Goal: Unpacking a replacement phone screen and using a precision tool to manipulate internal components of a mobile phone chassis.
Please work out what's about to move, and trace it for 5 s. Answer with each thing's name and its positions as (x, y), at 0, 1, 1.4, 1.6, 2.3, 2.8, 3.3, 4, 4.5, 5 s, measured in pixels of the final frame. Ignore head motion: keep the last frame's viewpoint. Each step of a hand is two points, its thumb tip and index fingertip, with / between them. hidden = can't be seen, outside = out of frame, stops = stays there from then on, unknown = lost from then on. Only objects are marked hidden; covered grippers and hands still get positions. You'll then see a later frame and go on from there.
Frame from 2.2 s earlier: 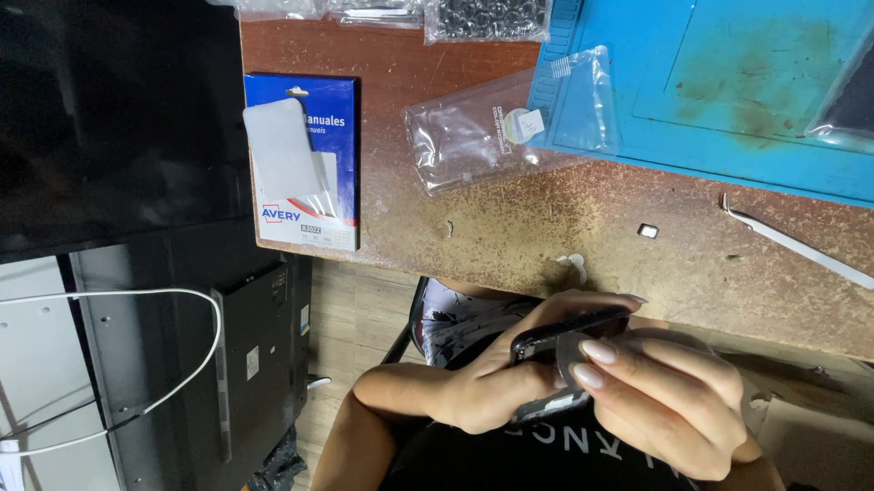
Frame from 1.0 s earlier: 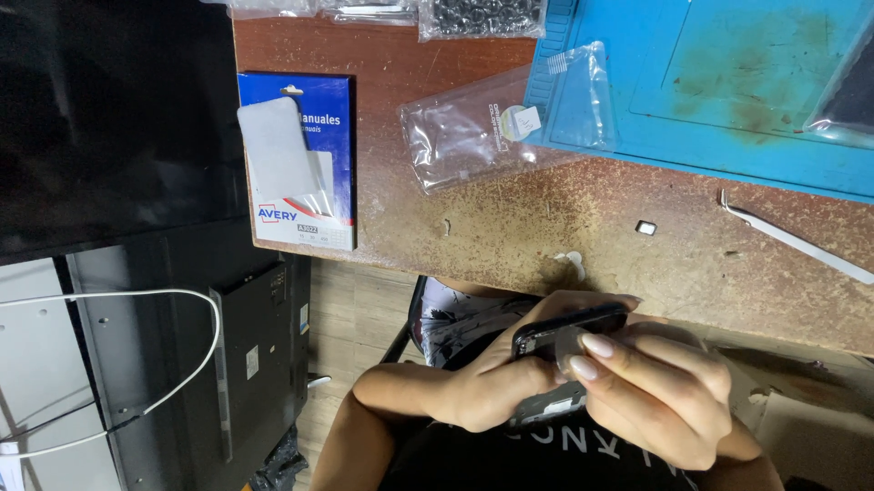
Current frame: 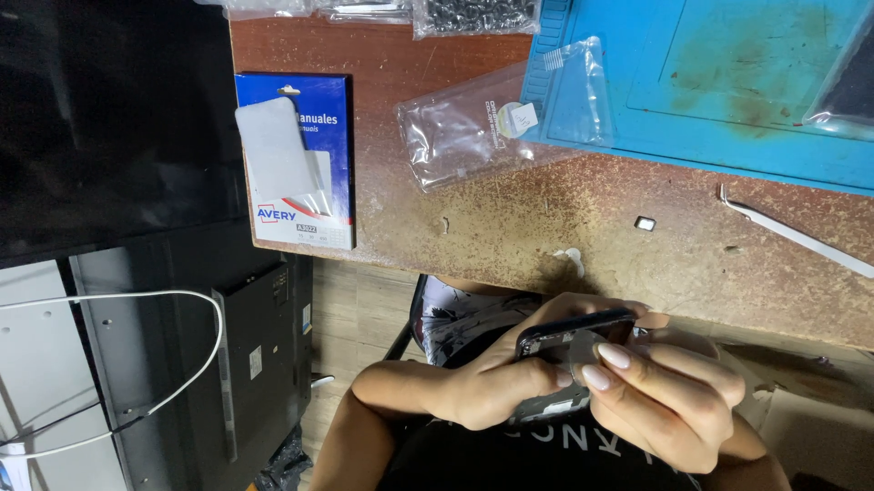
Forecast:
phone chassis: (564, 364) (567, 363) (566, 363) (565, 365) (556, 387) (545, 395) (547, 396) (544, 398) (547, 402) (540, 398)
thin metal pry pick: (586, 355) (589, 364) (582, 359) (590, 362) (616, 309) (618, 313) (629, 319) (556, 248) (551, 242) (606, 295)
left hand: (572, 375)/(620, 313) (580, 374)/(625, 320) (580, 372)/(631, 315) (572, 377)/(620, 318) (577, 354)/(621, 310) (561, 363)/(620, 313) (563, 364)/(621, 324) (563, 358)/(609, 336) (581, 370)/(616, 352) (573, 361)/(599, 331)
right hand: (604, 328)/(594, 365) (594, 370)/(604, 383) (589, 360)/(592, 373) (592, 366)/(600, 378) (633, 307)/(635, 297) (639, 311)/(645, 301) (648, 323)/(647, 298) (560, 248)/(554, 231) (554, 244)/(548, 226) (618, 278)/(594, 281)

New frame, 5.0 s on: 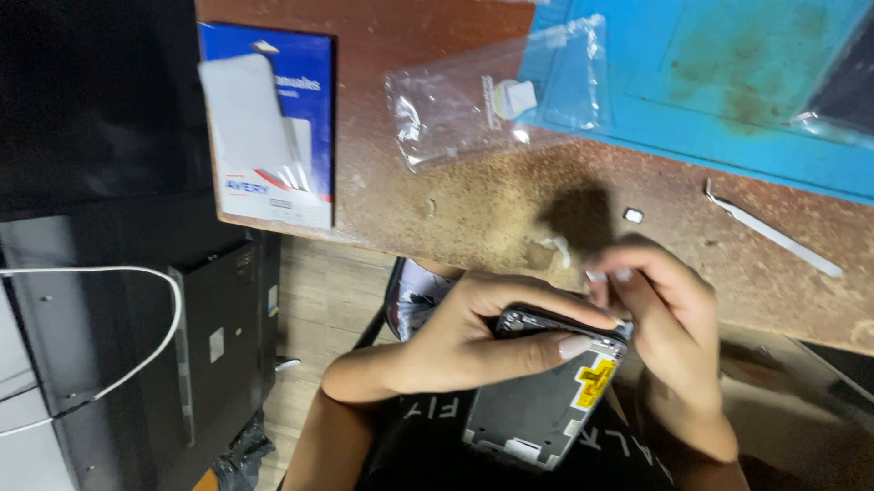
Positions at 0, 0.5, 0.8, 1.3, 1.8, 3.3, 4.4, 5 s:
phone chassis: (545, 389) (540, 381) (550, 372) (592, 295) (619, 257) (589, 283) (602, 343) (575, 295)
thin metal pry pick: (604, 284) hidden hidden hidden hidden hidden (801, 290) (719, 309)
left hand: (580, 351)/(609, 320) (567, 327)/(602, 308) (551, 301)/(604, 284) (544, 260)/(573, 266) (572, 338)/(587, 242) (510, 279)/(560, 270) (528, 335)/(484, 346) (511, 342)/(514, 295)
right hand: (617, 267)/(591, 270) (583, 369)/(587, 340) (594, 325)/(577, 315) (669, 263)/(646, 241) (720, 237)/(694, 189) (670, 275)/(660, 236) (835, 323)/(853, 300) (706, 311)/(753, 305)

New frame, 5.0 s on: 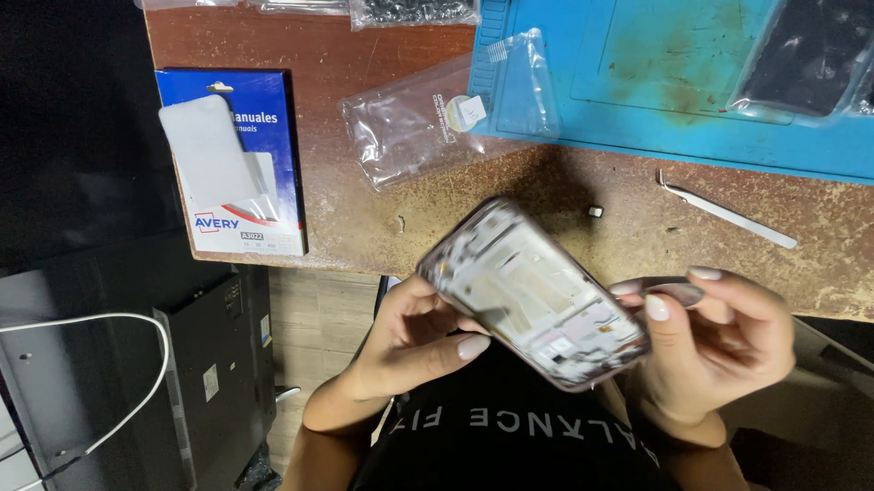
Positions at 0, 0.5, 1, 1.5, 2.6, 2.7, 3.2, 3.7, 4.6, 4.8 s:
phone chassis: (534, 295) (491, 308) (477, 304) (468, 297) (487, 317) (482, 314) (473, 306) (474, 306) (514, 337) (513, 342)
thin metal pry pick: (673, 293) (592, 322) (558, 336) (550, 334) (556, 276) (553, 280) (555, 338) (547, 315) (598, 279) (597, 309)
left hand: (478, 348)/(476, 302) (485, 299)/(475, 285) (476, 292)/(461, 278) (462, 288)/(431, 263) (484, 297)/(473, 253) (475, 298)/(460, 248) (466, 294)/(443, 245) (469, 303)/(448, 252) (510, 326)/(510, 274) (512, 333)/(512, 278)
right hand: (661, 296)/(703, 286) (581, 328)/(584, 332) (549, 338)/(549, 334) (541, 333)/(559, 346) (550, 280)/(551, 288) (544, 284)/(559, 308) (546, 340)/(555, 345) (539, 317)/(550, 326) (606, 282)/(606, 257) (599, 316)/(620, 313)

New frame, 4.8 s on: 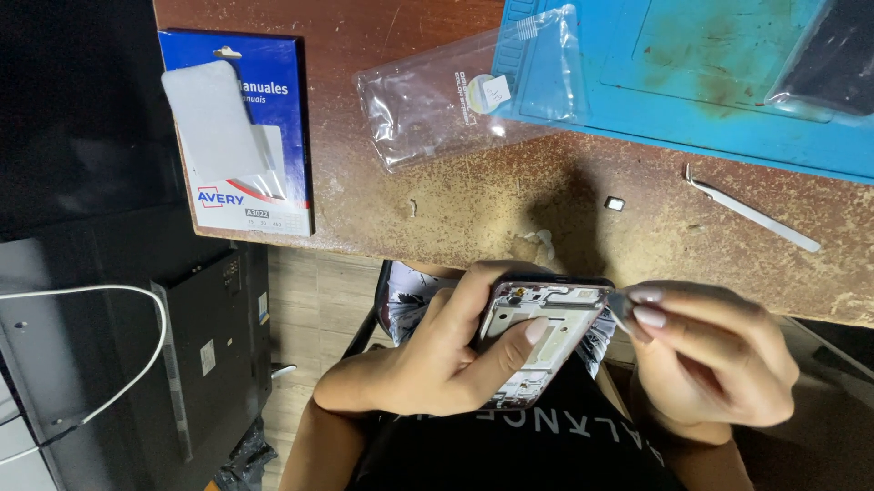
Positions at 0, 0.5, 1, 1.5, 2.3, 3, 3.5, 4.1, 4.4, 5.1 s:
phone chassis: (537, 341) (540, 340) (553, 330) (558, 329) (554, 327) (559, 319) (557, 316) (563, 303) (568, 304) (584, 290)
thin metal pry pick: (624, 310) (626, 310) (614, 307) (612, 307) (609, 304) (582, 317) (578, 317) (600, 287) (582, 305) (544, 317)
left hand: (537, 332)/(539, 274) (542, 336)/(541, 280) (549, 334)/(558, 279) (555, 336)/(564, 281) (551, 335)/(561, 280) (569, 334)/(579, 280) (565, 330)/(582, 277) (557, 318)/(570, 264) (572, 325)/(582, 272) (563, 328)/(585, 276)
right hand: (626, 317)/(649, 315) (633, 311)/(646, 322) (620, 302)/(629, 314) (616, 304)/(630, 316) (624, 301)/(628, 309) (596, 307)/(602, 323) (596, 308)/(597, 322) (619, 287)/(618, 290) (600, 306)/(599, 308) (560, 319)/(559, 315)

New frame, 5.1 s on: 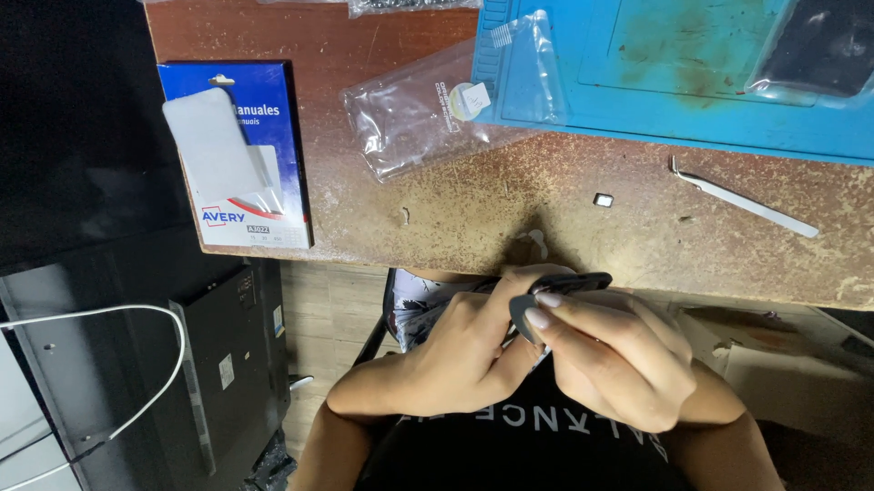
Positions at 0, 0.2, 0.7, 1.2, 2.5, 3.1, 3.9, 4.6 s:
phone chassis: (561, 288) (545, 306) (544, 327) (543, 286) (538, 246) (532, 257) (512, 227) (518, 224)
thin metal pry pick: (523, 316) (557, 325) (590, 296) (595, 267) (532, 291) (534, 241) (508, 339) (499, 341)
left hand: (544, 326)/(561, 274) (545, 320)/(558, 266) (555, 309)/(564, 262) (522, 227)/(578, 238) (482, 196)/(583, 218) (500, 205)/(587, 218) (471, 168)/(546, 169) (483, 171)/(553, 160)
right hand: (539, 317)/(536, 313) (567, 326)/(575, 323) (574, 301)/(571, 300) (583, 270)/(572, 281) (529, 299)/(540, 315) (535, 251)/(538, 265) (510, 347)/(551, 366) (504, 352)/(536, 361)

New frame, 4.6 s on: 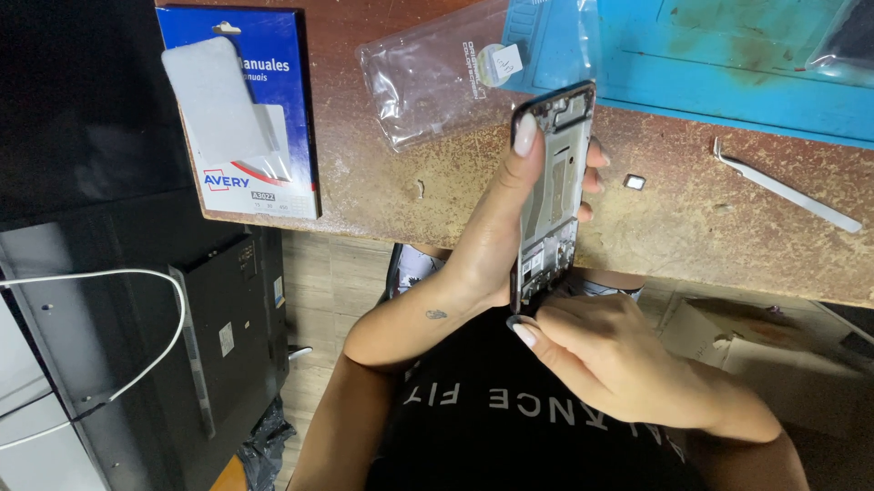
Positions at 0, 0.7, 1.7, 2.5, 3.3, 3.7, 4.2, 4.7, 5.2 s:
thin metal pry pick: (520, 323) (533, 316) (535, 311) (548, 309) (552, 316) (551, 316) (550, 315) (542, 317) (563, 306)
left hand: (520, 136)/(594, 129) (516, 137)/(589, 145) (535, 139)/(602, 148) (518, 110)/(600, 142) (528, 119)/(614, 146) (529, 119)/(618, 146) (536, 126)/(619, 141) (541, 133)/(613, 139) (508, 129)/(595, 128)
right hand: (525, 335)/(559, 346) (538, 324)/(571, 348) (538, 322)/(575, 335) (551, 319)/(588, 329) (546, 312)/(571, 312) (556, 307)/(568, 311) (546, 315)/(578, 317) (543, 318)/(571, 327) (574, 312)/(571, 349)

